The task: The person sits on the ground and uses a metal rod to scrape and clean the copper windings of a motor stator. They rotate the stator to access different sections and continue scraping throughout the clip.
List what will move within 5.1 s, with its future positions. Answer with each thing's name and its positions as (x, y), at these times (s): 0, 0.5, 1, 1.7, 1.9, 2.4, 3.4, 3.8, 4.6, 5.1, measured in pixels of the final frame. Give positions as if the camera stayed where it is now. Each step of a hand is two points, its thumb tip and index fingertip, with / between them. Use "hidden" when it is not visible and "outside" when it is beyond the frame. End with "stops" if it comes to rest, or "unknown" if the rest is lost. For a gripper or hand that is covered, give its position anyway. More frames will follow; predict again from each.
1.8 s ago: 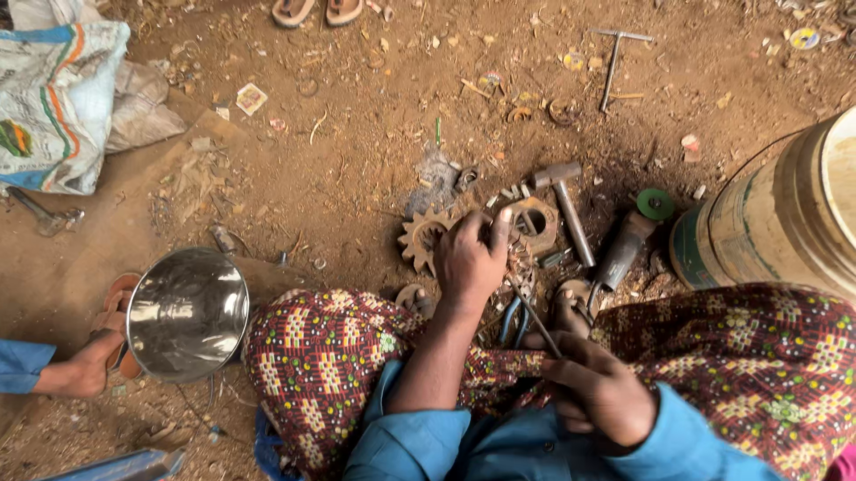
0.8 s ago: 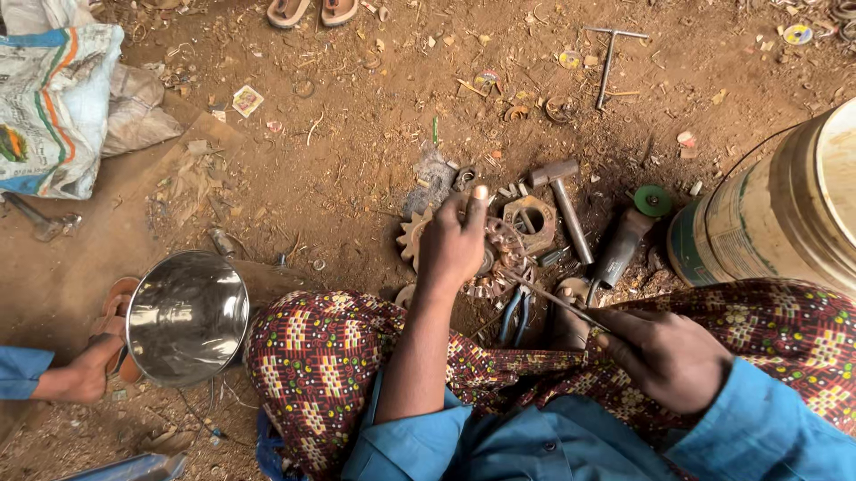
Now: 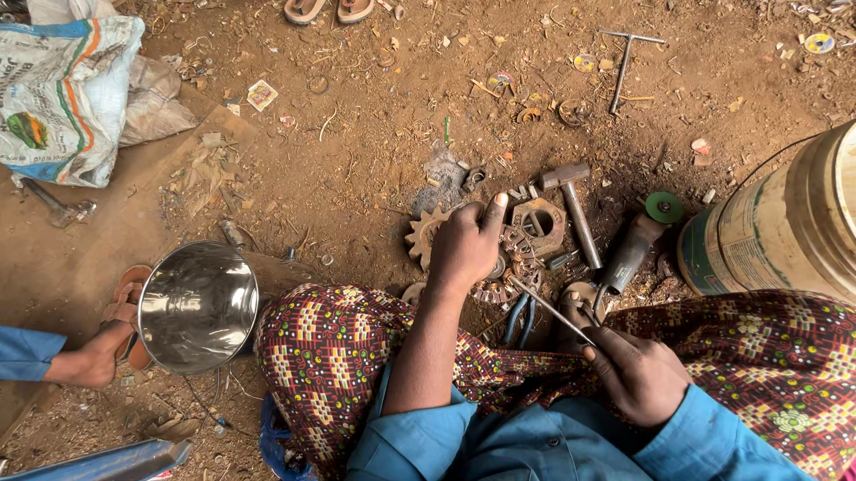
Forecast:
round motor stator with copper windings: (502, 266) (500, 264) (500, 261) (504, 265) (504, 265) (491, 248) (484, 238) (516, 249) (494, 296) (507, 273)
thin metal rod (screwdriver): (551, 310) (547, 313) (551, 316) (561, 311) (561, 318) (606, 274) (669, 125) (615, 165) (536, 223) (536, 223)
left hand: (504, 197)/(488, 230) (502, 196)/(488, 238) (514, 192)/(491, 234) (507, 197)/(497, 237) (508, 194)/(497, 232) (478, 183)/(485, 188) (449, 200)/(456, 215) (489, 203)/(498, 222) (472, 245)/(471, 266) (489, 247)/(499, 264)
right hand: (588, 357)/(587, 336) (582, 358)/(580, 349) (586, 358)/(585, 337) (594, 341)/(592, 333) (589, 345)/(592, 330) (612, 328)/(618, 314) (657, 167)/(651, 171) (592, 241)/(602, 234) (580, 183)/(588, 158) (623, 82)/(643, 45)

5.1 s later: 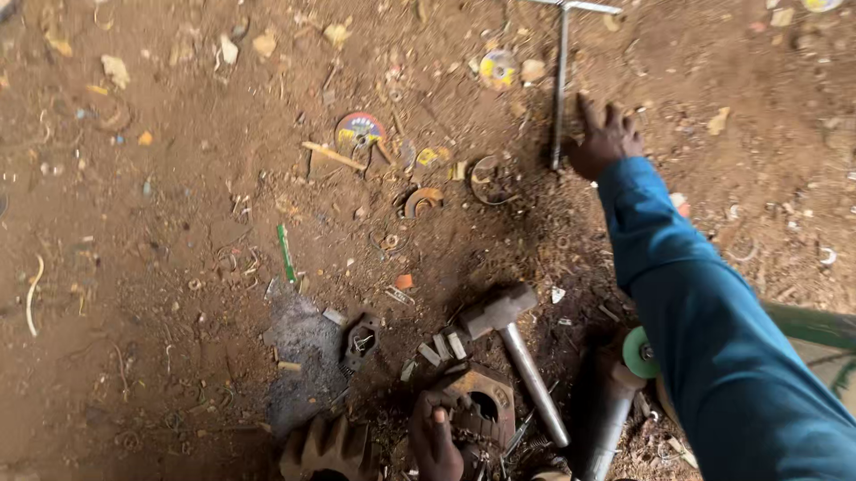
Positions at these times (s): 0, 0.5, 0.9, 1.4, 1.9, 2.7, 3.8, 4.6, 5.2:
round motor stator with copper windings: (461, 430) (474, 407) (471, 368) (423, 357) (407, 451) outside outside outside outside
thin metal rod (screwdriver): (503, 442) (503, 442) (503, 442) (503, 442) (521, 406) outside hidden hidden hidden
left hand: (433, 402)/(449, 407) (449, 391)/(461, 392) (451, 338)/(455, 334) (364, 335)/(391, 330) (352, 442)/(346, 418) (451, 460)/(430, 418) outside/(449, 444) outside/(468, 461) outside/(471, 471)
right hand: (563, 143)/(582, 93) (586, 141)/(589, 132) (706, 96)/(698, 84) (689, 206)/(686, 178) (505, 402)/(499, 372) (542, 420)/(512, 407) outside outside outside

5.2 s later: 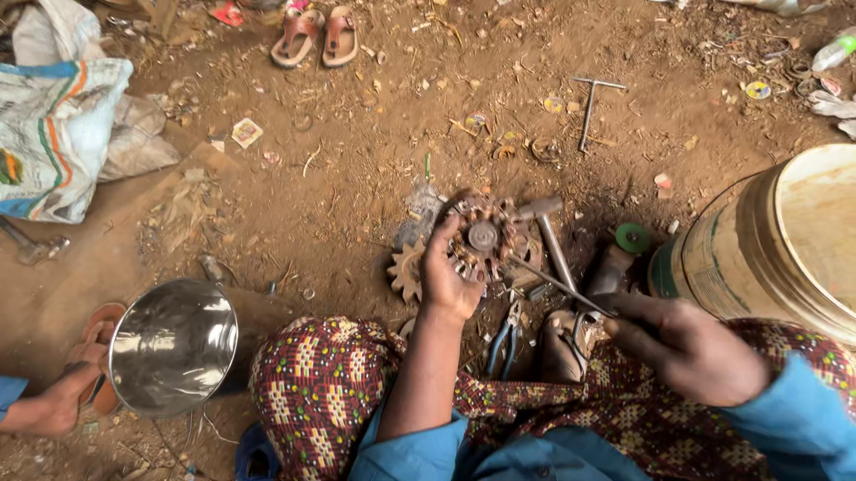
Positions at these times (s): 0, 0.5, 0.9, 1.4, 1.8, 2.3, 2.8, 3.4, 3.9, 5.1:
round motor stator with copper windings: (481, 238) (474, 255) (468, 253) (483, 273) (482, 276) (485, 267) (491, 271) (483, 270) (485, 281) (506, 280)
thin metal rod (screwdriver): (558, 285) (543, 311) (534, 309) (538, 322) (541, 317) (529, 308) (514, 313) (530, 316) (540, 327) (561, 321)
left hand: (456, 222)/(470, 198) (442, 234)/(467, 198) (473, 223)/(464, 232) (484, 234)/(475, 257) (488, 234)/(474, 249) (477, 227)/(465, 231) (482, 226)/(477, 253) (470, 218)/(465, 256) (480, 221)/(470, 260) (500, 226)/(497, 260)
right hand: (610, 335)/(601, 320) (579, 350)/(552, 344) (576, 350)/(564, 317) (573, 369)/(556, 331) (575, 360)/(564, 336) (557, 356)/(543, 354) (512, 360)/(511, 368) (548, 360)/(539, 342) (572, 364)/(567, 357) (586, 359)/(588, 344)

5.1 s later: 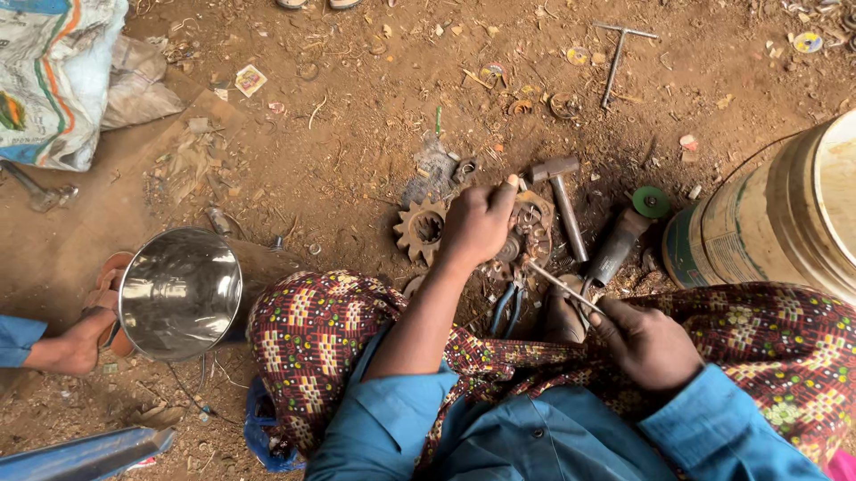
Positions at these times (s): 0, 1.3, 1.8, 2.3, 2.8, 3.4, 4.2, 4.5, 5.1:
round motor stator with copper windings: (512, 242) (517, 292) (516, 294) (514, 269) (504, 257) (500, 261) (498, 260) (493, 252) (488, 253)
thin metal rod (screwdriver): (564, 287) (582, 332) (583, 335) (568, 308) (540, 306) (510, 319) (534, 305) (547, 296) (540, 296)
left hand: (508, 184)/(503, 220) (522, 241)/(528, 260) (520, 245)/(528, 256) (538, 239)/(517, 242) (507, 199)/(495, 228) (500, 204)/(495, 228) (501, 199)/(490, 231) (492, 186)/(480, 217) (491, 189)/(483, 221)
right hand: (592, 324)/(596, 310) (622, 369)/(625, 355) (619, 367)/(618, 345) (605, 337)/(607, 332) (574, 350)/(555, 346) (512, 358)/(504, 355) (575, 348)/(568, 337) (584, 341)/(577, 329) (581, 336)/(580, 341)

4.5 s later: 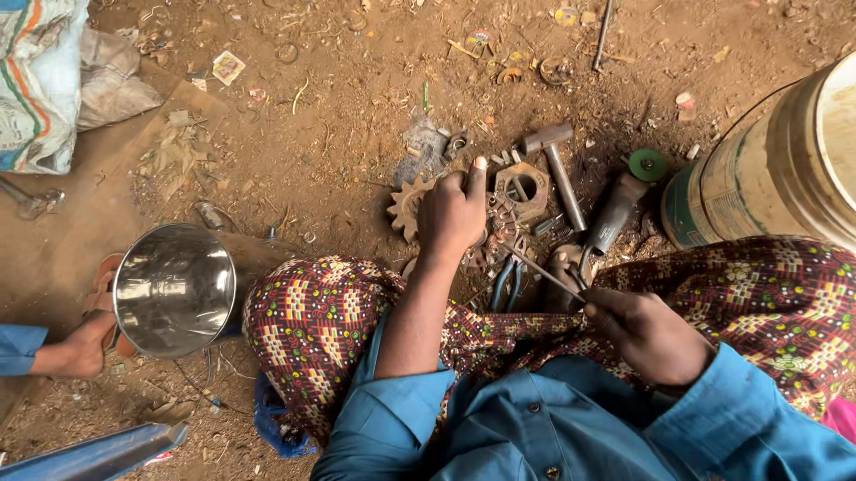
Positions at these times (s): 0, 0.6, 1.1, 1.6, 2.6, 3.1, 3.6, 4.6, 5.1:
round motor stator with copper windings: (487, 231) (482, 232) (483, 236) (487, 240) (487, 240) (481, 240) (485, 258) (497, 267) (497, 261)
thin metal rod (screwdriver): (543, 271) (537, 272) (534, 273) (531, 277) (533, 273) (532, 273) (545, 288) (555, 295) (555, 283)
left hand: (481, 162)/(472, 195) (481, 166)/(475, 200) (485, 171)/(476, 207) (487, 175)/(477, 213) (488, 164)/(472, 213) (483, 170)/(465, 214) (498, 213)/(508, 230) (523, 228)/(526, 233) (524, 223)/(517, 227)
right hand: (583, 314)/(575, 303) (580, 309)/(579, 314) (561, 307)/(561, 293) (565, 309)/(555, 281) (563, 302)/(566, 292) (560, 308)/(564, 288) (579, 322)/(577, 300) (597, 319)/(593, 309) (597, 311)/(606, 302)

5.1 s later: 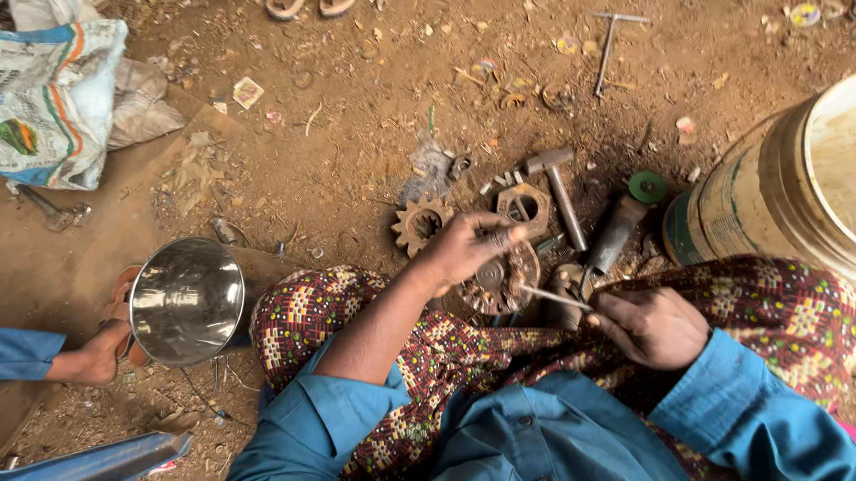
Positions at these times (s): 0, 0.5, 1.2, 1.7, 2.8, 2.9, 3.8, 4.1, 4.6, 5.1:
thin metal rod (screwdriver): (555, 298) (552, 301) (553, 303) (555, 310) (539, 295) (537, 296) (541, 292) (541, 293) (533, 295) (533, 289)
left hand: (523, 238)/(518, 243) (524, 240)/(523, 245) (521, 242)/(530, 251) (519, 245)/(525, 254) (505, 197)/(489, 238) (511, 201)/(492, 232) (502, 194)/(496, 233) (505, 189)/(498, 224) (517, 198)/(493, 237) (515, 193)/(495, 233)
right hand: (596, 326)/(605, 317) (586, 327)/(590, 330) (589, 328)/(599, 318) (593, 330)/(602, 316) (568, 323)/(566, 313) (566, 321)/(567, 324) (569, 318)/(576, 318) (567, 316)/(575, 321) (559, 319)/(562, 315) (555, 316)/(566, 321)

